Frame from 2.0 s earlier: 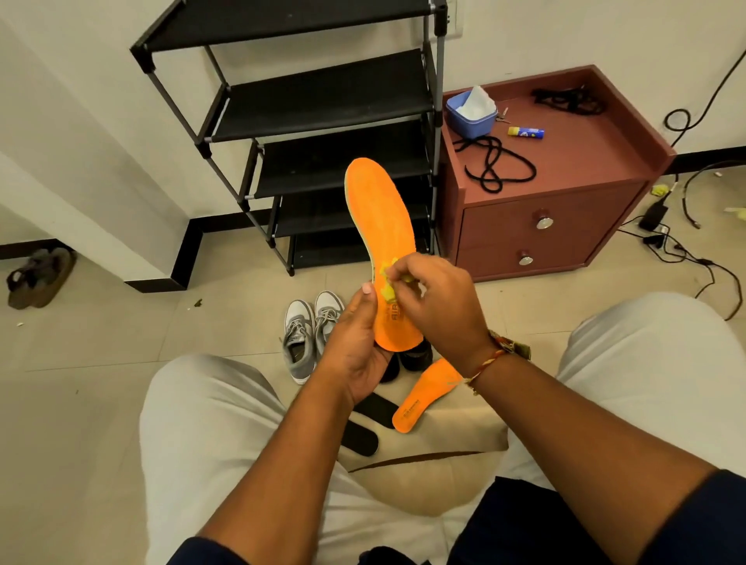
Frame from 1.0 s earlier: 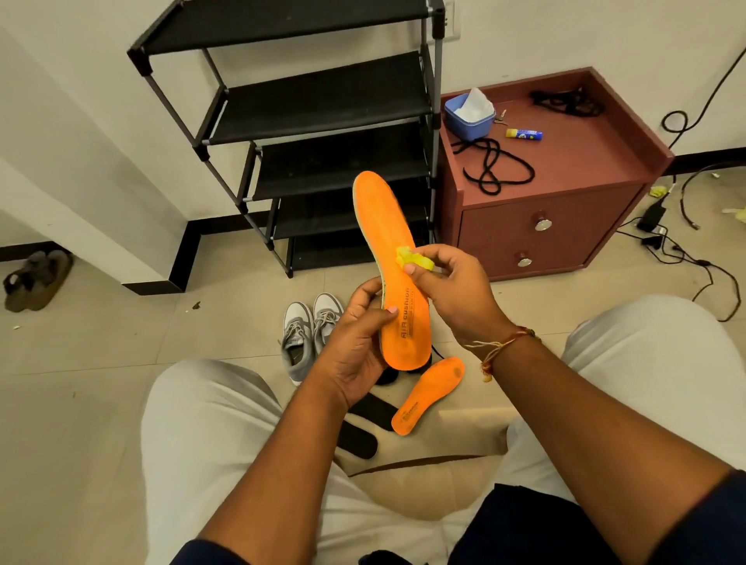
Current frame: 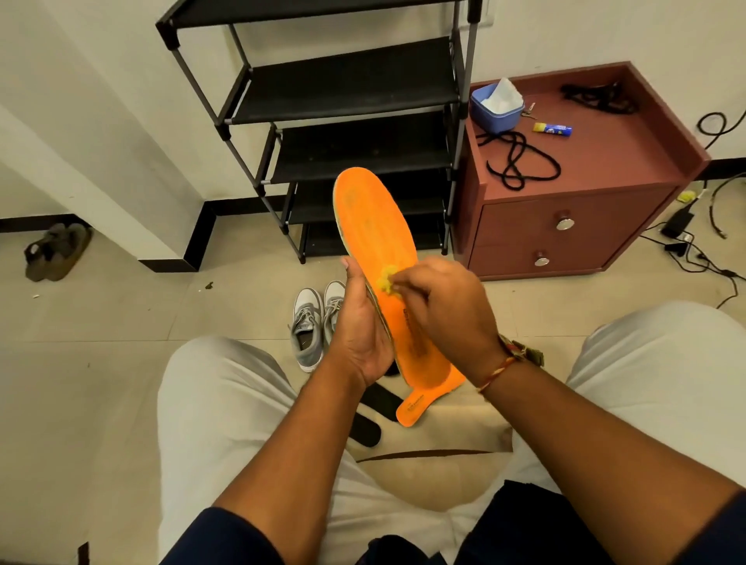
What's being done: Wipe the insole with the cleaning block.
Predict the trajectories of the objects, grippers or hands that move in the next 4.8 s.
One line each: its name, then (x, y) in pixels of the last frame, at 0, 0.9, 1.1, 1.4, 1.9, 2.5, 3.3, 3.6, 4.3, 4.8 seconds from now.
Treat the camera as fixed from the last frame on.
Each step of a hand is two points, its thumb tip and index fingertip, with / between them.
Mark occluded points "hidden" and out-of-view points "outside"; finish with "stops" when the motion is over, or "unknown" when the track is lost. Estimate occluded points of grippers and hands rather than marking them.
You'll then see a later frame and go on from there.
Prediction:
orange insole: (394, 277) (408, 287) (416, 298) (413, 292) (424, 305) (419, 300) (401, 316) (408, 329) (417, 337) (411, 330)
yellow cleaning block: (388, 280) (396, 274) (423, 245) (412, 257) (424, 245) (412, 258) (392, 283) (382, 288) (398, 258) (413, 255)
left hand: (346, 262)/(410, 261) (366, 265)/(421, 276) (376, 273)/(437, 289) (376, 268)/(438, 283) (396, 277)/(440, 297) (399, 271)/(414, 267) (343, 262)/(404, 265) (366, 264)/(421, 271) (390, 274)/(433, 277) (367, 265)/(417, 268)
right hand: (399, 284)/(394, 280) (402, 281)/(398, 277) (430, 254)/(426, 248) (419, 262)/(416, 258) (432, 246)/(428, 239) (422, 254)/(421, 243) (390, 289)/(389, 263) (390, 294)/(383, 288) (406, 270)/(399, 264) (422, 262)/(416, 257)

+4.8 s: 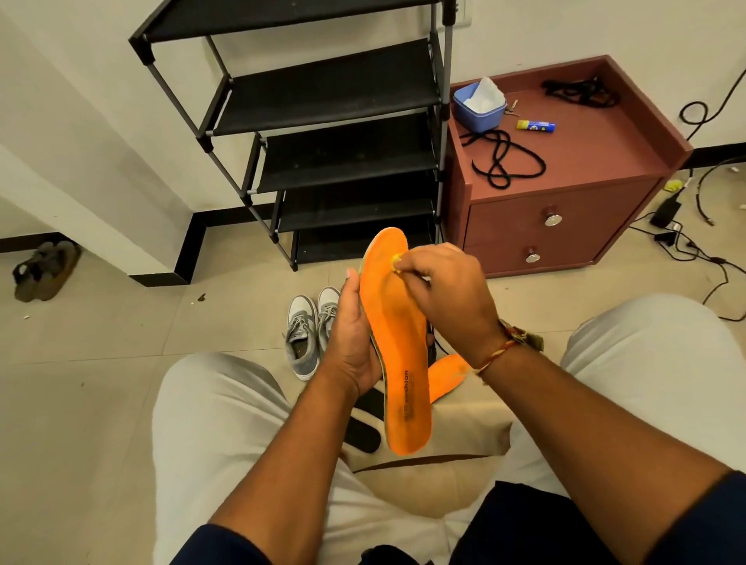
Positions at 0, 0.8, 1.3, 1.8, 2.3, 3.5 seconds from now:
orange insole: (399, 338) (384, 326) (398, 339) (401, 341) (406, 343) (386, 326)
yellow cleaning block: (396, 262) (381, 282) (401, 249) (393, 252) (421, 236) (389, 269)
left hand: (350, 275)/(401, 275) (322, 268)/(382, 267) (354, 270)/(412, 281) (384, 278)/(419, 283) (382, 281)/(422, 293) (338, 269)/(387, 274)
right hand: (405, 269)/(399, 264) (391, 293)/(387, 292) (412, 256)/(405, 249) (404, 258)/(397, 252) (431, 241)/(423, 234) (396, 283)/(393, 281)

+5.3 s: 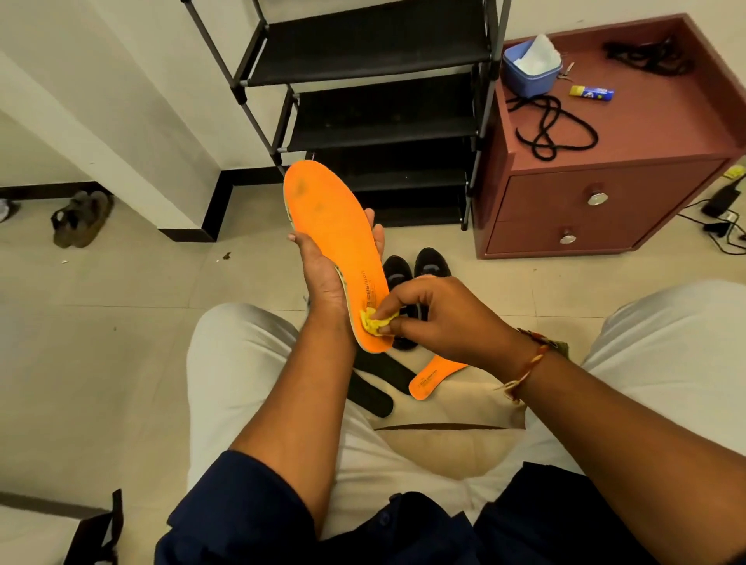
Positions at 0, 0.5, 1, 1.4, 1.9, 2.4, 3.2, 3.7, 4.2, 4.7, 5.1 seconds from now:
orange insole: hidden hidden (420, 270) (429, 280) (413, 274) (405, 270) (393, 266) (388, 261) (399, 262) (400, 270) (403, 270)
yellow cleaning block: (375, 322) (361, 334) (401, 253) (442, 216) (428, 225) (421, 239) (414, 246) (417, 239) (431, 230) (418, 241) (412, 245)
right hand: (381, 325)/(370, 312) (364, 339)/(356, 322) (411, 252)/(407, 251) (450, 216)/(449, 211) (440, 226)/(442, 214) (436, 232)/(429, 231) (438, 239)/(429, 233) (429, 246)/(439, 235) (425, 236)/(441, 224) (427, 236)/(414, 226) (422, 243)/(413, 237)

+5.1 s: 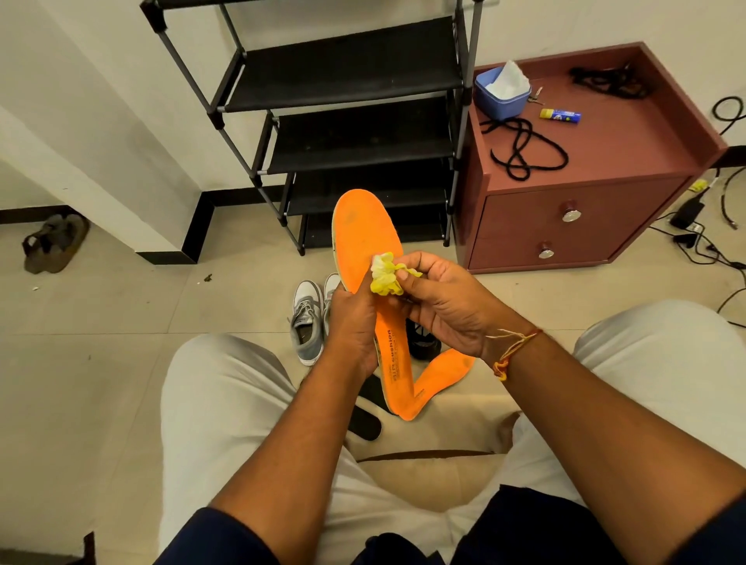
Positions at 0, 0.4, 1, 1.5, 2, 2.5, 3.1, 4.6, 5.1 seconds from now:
orange insole: (381, 297) (377, 296) (381, 295) (385, 296) (386, 298) (381, 294) (386, 297) (422, 328) (403, 332)
yellow cleaning block: (388, 274) (396, 262) (406, 262) (400, 254) (405, 263) (405, 264) (397, 264) (445, 221) (387, 271)
left hand: (387, 265)/(392, 268) (388, 264)/(379, 262) (393, 263)/(385, 257) (403, 267)/(391, 256) (406, 274)/(392, 259) (401, 267)/(388, 257) (402, 271)/(394, 258) (401, 272)/(446, 293) (354, 251)/(409, 259)
right hand: (398, 272)/(389, 266) (408, 262)/(404, 256) (409, 260)/(400, 241) (412, 256)/(402, 252) (418, 253)/(416, 245) (415, 263)/(398, 252) (406, 269)/(399, 250) (456, 221)/(451, 216) (388, 274)/(388, 250)

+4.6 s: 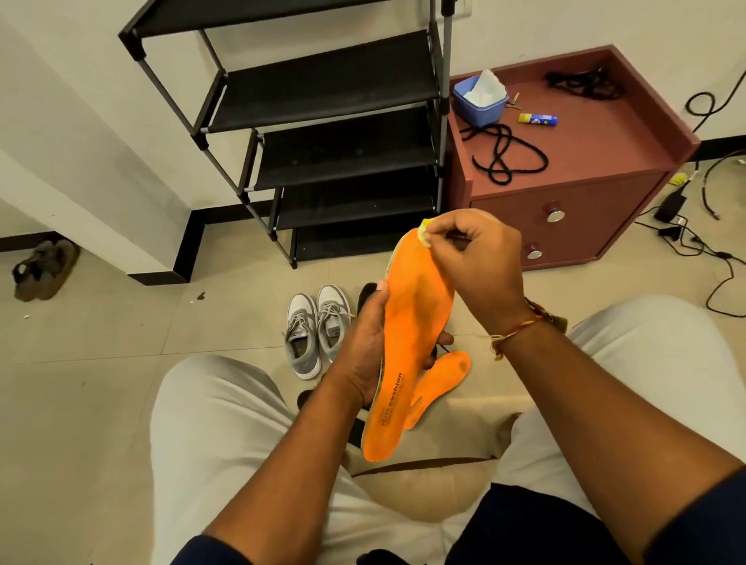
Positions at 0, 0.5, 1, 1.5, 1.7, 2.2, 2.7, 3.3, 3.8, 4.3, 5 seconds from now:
orange insole: (409, 338) (391, 343) (398, 349) (395, 342) (390, 341) (383, 332) (392, 338) (397, 348) (390, 338) (379, 328) (348, 305)
yellow cleaning block: (425, 231) (371, 283) (398, 246) (387, 259) (383, 269) (360, 303) (397, 262) (381, 268) (403, 255) (375, 284) (366, 304)
left hand: (385, 283)/(432, 301) (337, 265)/(394, 269) (375, 272)/(408, 274) (357, 269)/(403, 272) (349, 268)/(399, 274) (328, 266)/(382, 270) (345, 269)/(393, 272) (359, 271)/(407, 271) (352, 266)/(386, 272) (324, 264)/(370, 267) (269, 268)/(316, 257)
right hand: (436, 231)/(431, 226) (372, 286)/(371, 263) (408, 251)/(404, 245) (397, 261)/(394, 260) (391, 271)/(388, 269) (368, 303)/(367, 300) (406, 260)/(404, 262) (394, 271)/(390, 270) (407, 255)/(408, 257) (381, 285)/(382, 283) (369, 302)/(371, 296)

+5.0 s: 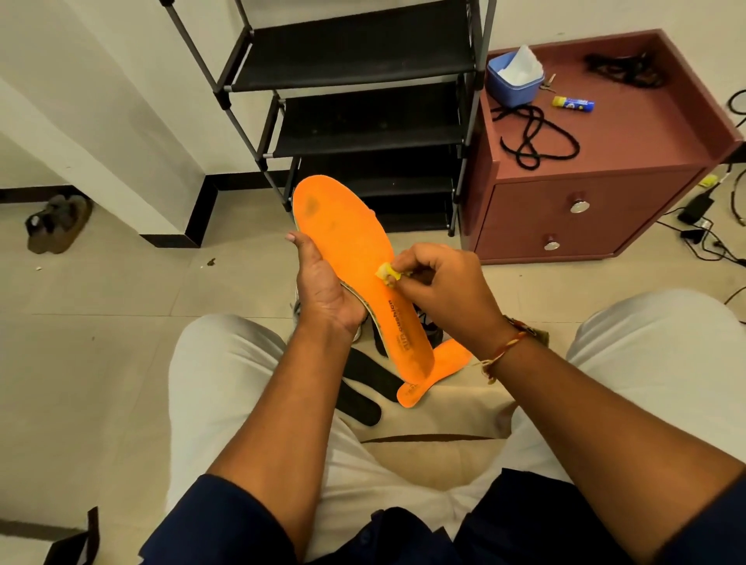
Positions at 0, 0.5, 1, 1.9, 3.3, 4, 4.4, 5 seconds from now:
orange insole: (367, 275) (395, 252) (360, 227) (326, 217) (457, 282) (398, 224) (430, 246) (368, 251)
yellow cleaning block: (388, 274) (413, 248) (373, 289) (396, 282) (490, 194) (400, 281) (446, 236) (410, 292)
left hand: (293, 229)/(338, 224) (356, 239)/(414, 241) (341, 234)/(398, 239) (300, 231)/(345, 224) (432, 269)/(447, 272) (370, 236)/(396, 233) (401, 250)/(422, 250) (347, 248)/(361, 242)
right hand: (392, 272)/(393, 266) (415, 251)/(422, 245) (386, 291)/(375, 289) (400, 284)/(396, 278) (507, 205)/(498, 194) (411, 281)/(403, 278) (459, 237)/(455, 233) (415, 293)/(414, 283)

